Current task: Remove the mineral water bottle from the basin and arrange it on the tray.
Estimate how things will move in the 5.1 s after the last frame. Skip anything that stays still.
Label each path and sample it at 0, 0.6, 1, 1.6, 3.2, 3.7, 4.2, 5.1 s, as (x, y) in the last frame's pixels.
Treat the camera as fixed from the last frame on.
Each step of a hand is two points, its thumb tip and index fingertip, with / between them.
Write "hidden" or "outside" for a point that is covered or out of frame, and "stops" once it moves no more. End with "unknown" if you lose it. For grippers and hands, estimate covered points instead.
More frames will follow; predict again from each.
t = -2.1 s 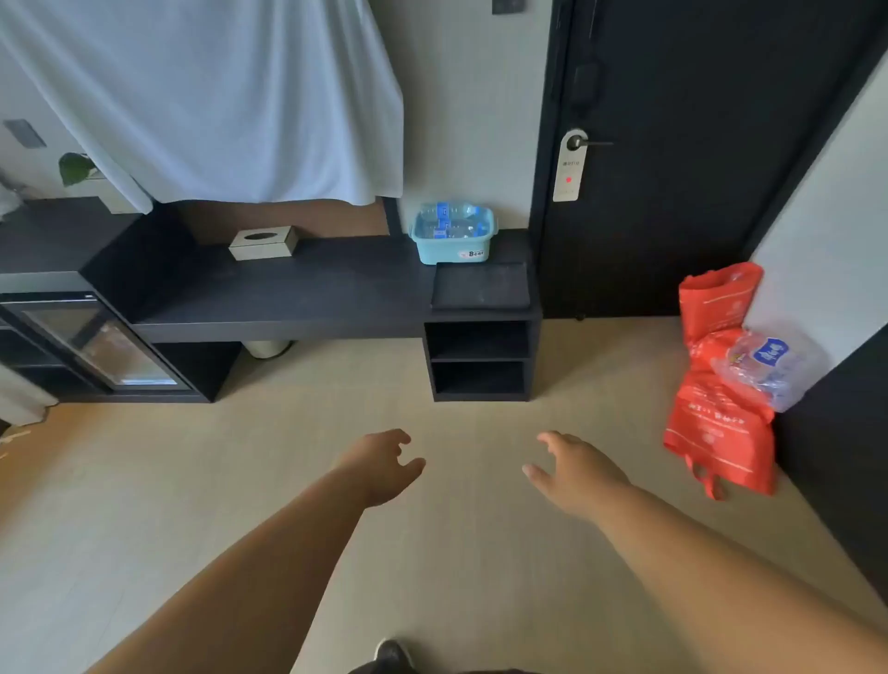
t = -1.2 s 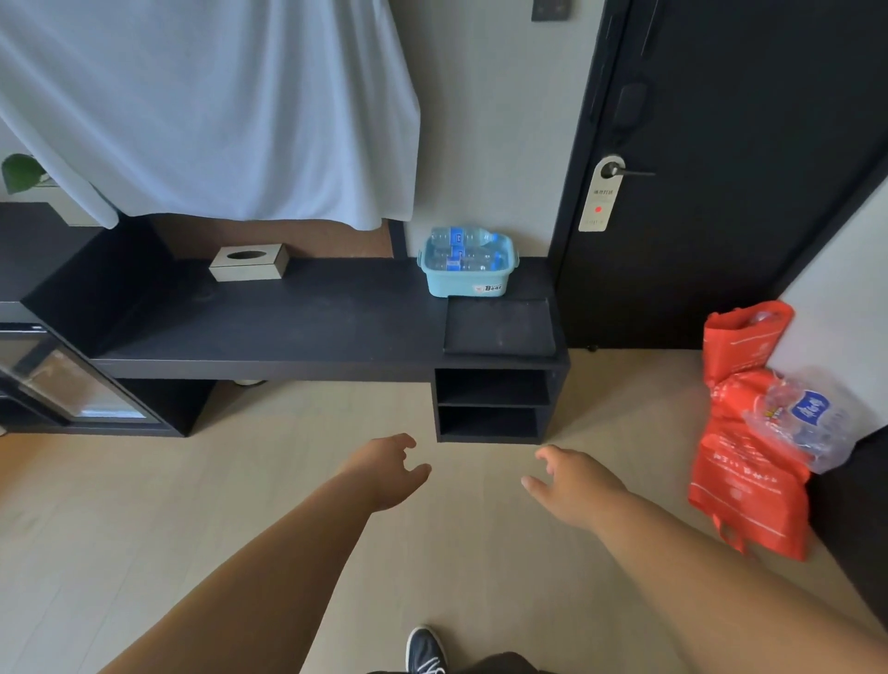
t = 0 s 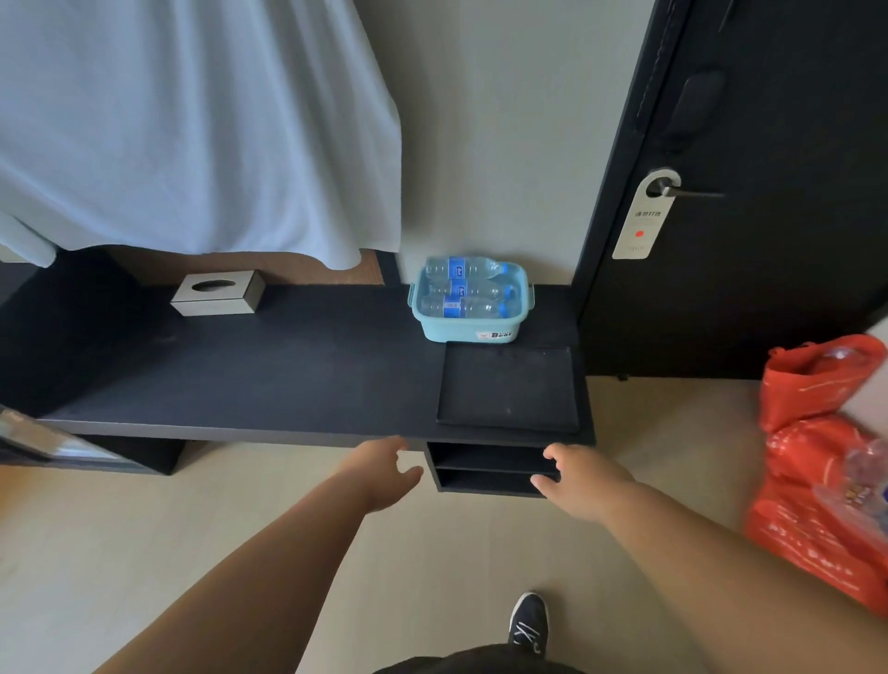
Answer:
blue-capped water bottle: (466, 268) (466, 268) (466, 268) (466, 268) (468, 263) (469, 269) (464, 266) (466, 319)
blue-capped water bottle: (463, 307) (463, 307) (463, 307) (463, 307) (459, 301) (459, 308) (469, 296) (496, 330)
left hand: (420, 466)/(403, 444) (447, 407)/(427, 395) (439, 362)/(425, 355) (410, 295)/(402, 293) (459, 269)/(459, 259) (463, 278)/(460, 265) (461, 281)/(453, 274) (477, 328)/(463, 329)
right hand: (534, 471)/(546, 446) (555, 406)/(564, 393) (538, 369)/(551, 362) (481, 309)/(498, 309) (457, 298)/(477, 316) (469, 298)/(485, 324) (474, 285)/(495, 308) (485, 323)/(503, 321)

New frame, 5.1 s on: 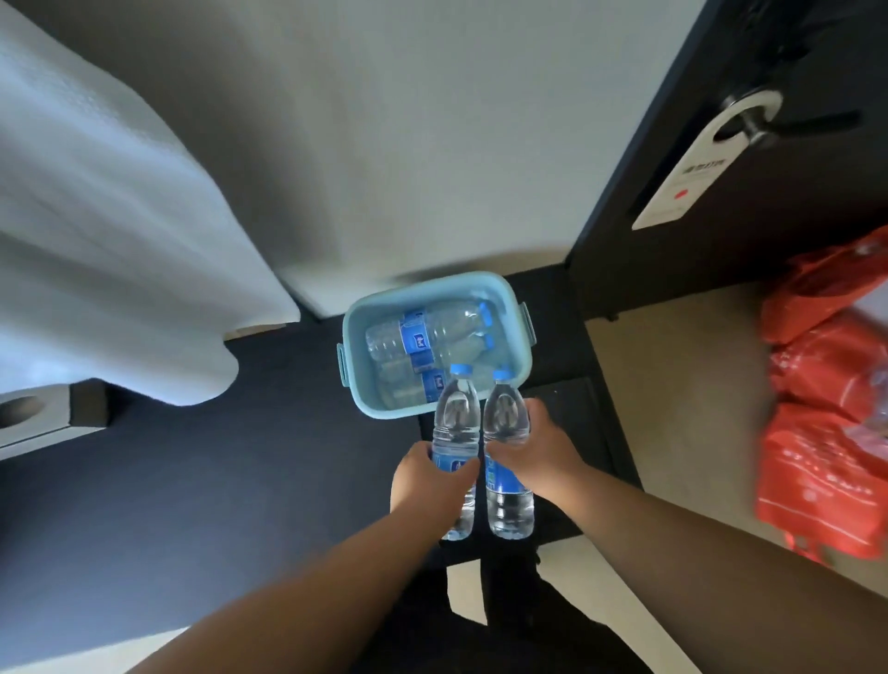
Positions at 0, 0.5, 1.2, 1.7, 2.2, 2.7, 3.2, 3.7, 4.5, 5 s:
blue-capped water bottle: (455, 452) (457, 481) stops
blue-capped water bottle: (508, 456) (499, 474) (482, 469) (477, 470) (490, 467) stops
blue-capped water bottle: (427, 335) (427, 335) (427, 335) (427, 335) (427, 335) (427, 330) (426, 330) (428, 334) (422, 328) (464, 378)
blue-capped water bottle: (441, 381) (441, 381) (441, 381) (441, 381) (441, 381) (441, 381) (442, 377) (441, 379) (453, 359) (520, 414)
left hand: (476, 459)/(452, 459) (473, 486)/(459, 496) (466, 482)/(429, 487) (448, 458)/(413, 455) (416, 359)/(399, 341) (417, 348)/(411, 317) (419, 348)/(413, 316) (420, 352)/(410, 317) (422, 357)/(408, 338) (478, 406)/(457, 372)
right hand: (486, 445)/(506, 413) (481, 470)/(495, 443) (468, 460)/(491, 444) (467, 433)/(492, 420) (456, 366)/(474, 369) (444, 347)/(479, 374) (474, 359)/(492, 377) (455, 357)/(491, 357) (461, 319)/(507, 330) (510, 372)/(546, 339)

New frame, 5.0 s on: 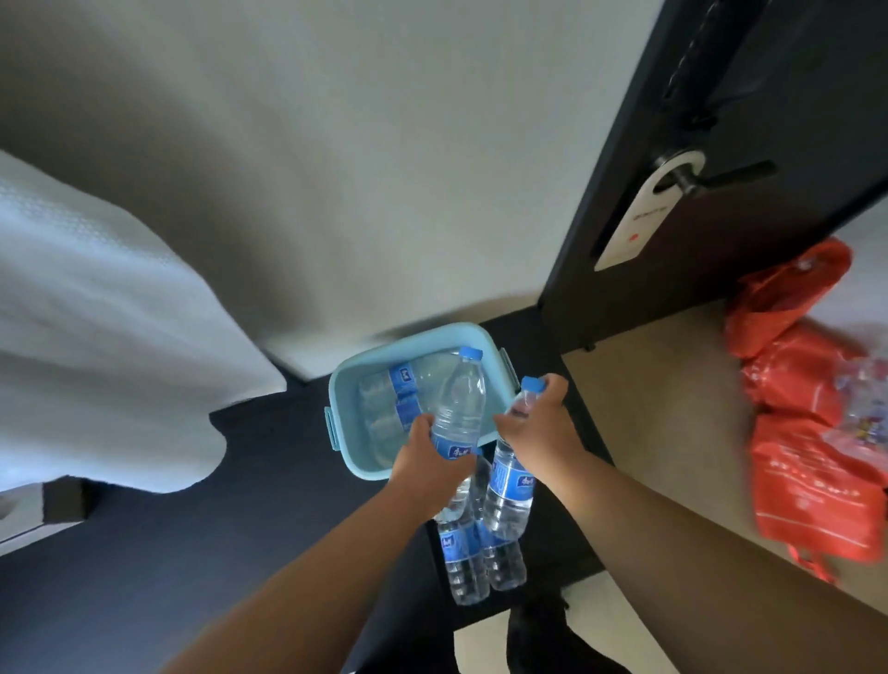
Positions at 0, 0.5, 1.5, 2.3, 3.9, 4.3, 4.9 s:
blue-capped water bottle: (457, 431) (546, 510) (539, 496) (526, 519) stops
blue-capped water bottle: (515, 461) (578, 493) (562, 502) stops
left hand: (474, 457)/(449, 425) (548, 516)/(512, 500) (545, 518)/(495, 507) (506, 514)/(483, 493) (409, 392)/(394, 374) (415, 406)/(403, 389) (409, 410)/(392, 395)
right hand: (500, 420)/(531, 383) (543, 463)/(559, 415) (533, 471)/(551, 445) (537, 474)/(551, 444) (429, 391)/(461, 412) (430, 396)/(464, 405) (432, 396)/(467, 402)

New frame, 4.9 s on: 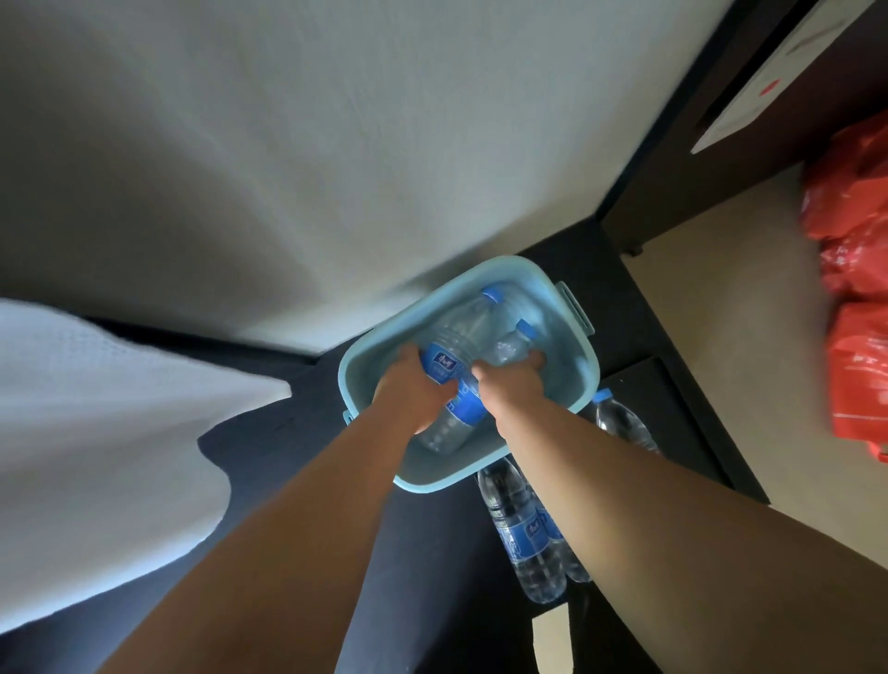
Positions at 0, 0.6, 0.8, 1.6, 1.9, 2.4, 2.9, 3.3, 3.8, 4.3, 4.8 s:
blue-capped water bottle: (450, 352) (447, 364) (466, 383) (561, 514) (564, 537) (556, 530) (547, 524) (554, 524) (558, 532) stops
blue-capped water bottle: (476, 392) (502, 393) (529, 409) (632, 516) (625, 529) (606, 512) (604, 512) (622, 497) (635, 503) stops
left hand: (453, 382)/(427, 364) (466, 397)/(433, 372) (491, 419)/(450, 399) (600, 538)/(560, 515) (601, 554)/(553, 530) (587, 544)/(547, 534) (578, 530)/(525, 525) (573, 540)/(525, 526) (553, 539)/(500, 528) (531, 529)/(473, 525) (527, 524)/(514, 534)
right hand: (479, 360)/(521, 358) (491, 354)/(542, 319) (507, 366)/(544, 314) (580, 486)/(574, 409) (573, 503)/(578, 426) (563, 485)/(578, 426) (565, 489)/(586, 432) (594, 482)/(610, 435) (629, 474)/(645, 425) (682, 448)/(707, 411) (669, 450)/(697, 420)

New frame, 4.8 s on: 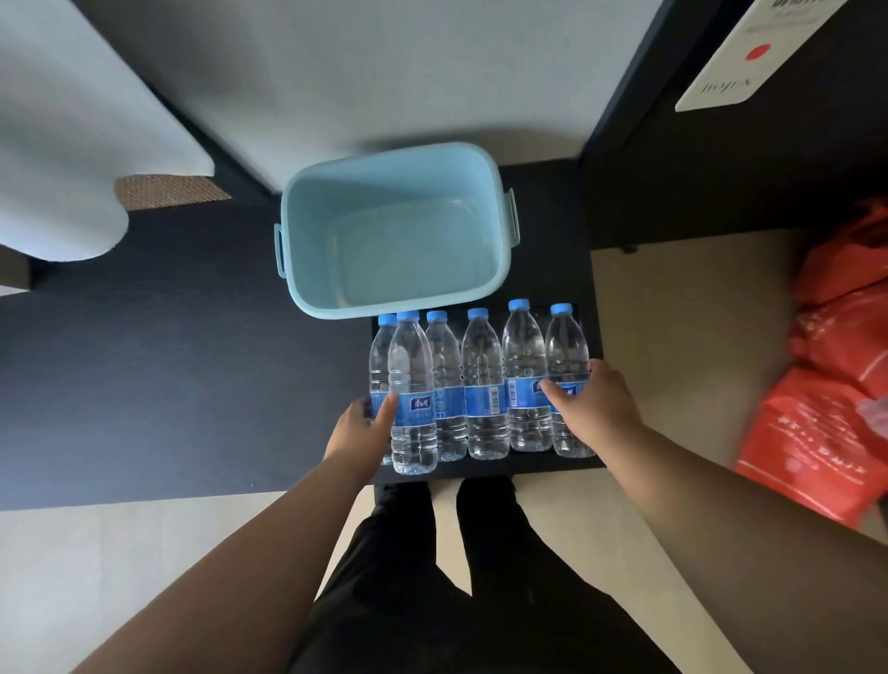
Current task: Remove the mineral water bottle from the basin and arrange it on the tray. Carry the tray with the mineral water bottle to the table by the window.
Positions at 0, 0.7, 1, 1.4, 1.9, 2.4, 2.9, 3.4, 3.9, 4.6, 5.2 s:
black rectangular tray: (481, 386) (481, 385) (483, 386) (486, 405) (467, 403) (413, 348) (256, 351) outside outside outside outside
left hand: (391, 393)/(382, 406) (405, 376)/(387, 404) (405, 375)/(396, 403) (409, 396)/(400, 410) (369, 399)/(377, 421) (233, 369)/(290, 381) outside/(113, 427) outside outside outside outside
right hand: (541, 380)/(583, 372) (541, 359)/(562, 394) (543, 358)/(572, 383) (548, 381)/(573, 403) (541, 371)/(566, 385) (528, 306)/(538, 300) (387, 240)/(406, 253) outside/(18, 378) outside outside outside

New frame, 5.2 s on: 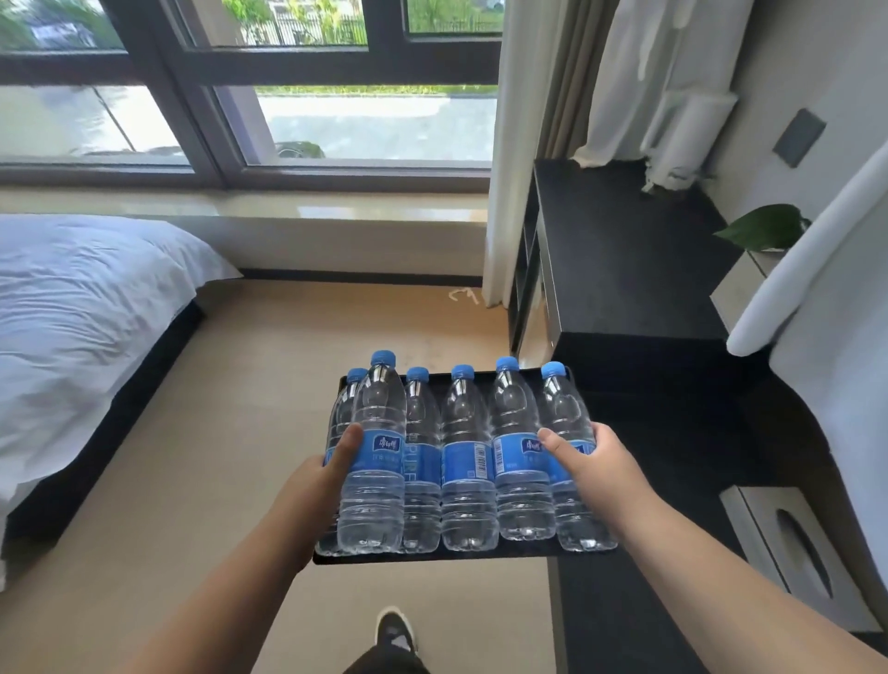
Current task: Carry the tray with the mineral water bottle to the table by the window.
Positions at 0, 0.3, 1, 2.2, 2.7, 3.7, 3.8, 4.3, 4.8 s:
black rectangular tray: (458, 464) (443, 397) (394, 288) (489, 192) (532, 177) (581, 210) (588, 212) stops
left hand: (361, 429)/(381, 469) (355, 354)/(372, 401) (322, 234)/(342, 289) (450, 152)/(451, 188) (510, 131)/(504, 165) (590, 164)/(579, 192) (595, 167)/(583, 196) (603, 168)/(588, 195) (603, 172)/(584, 194)
right hand: (540, 430)/(564, 426) (518, 371)/(540, 373) (453, 277)/(480, 286) (533, 193)/(544, 203) (571, 190)/(582, 203) (608, 231)/(612, 249) (613, 235)/(616, 252) (619, 232)/(619, 251) (610, 237)/(611, 253)

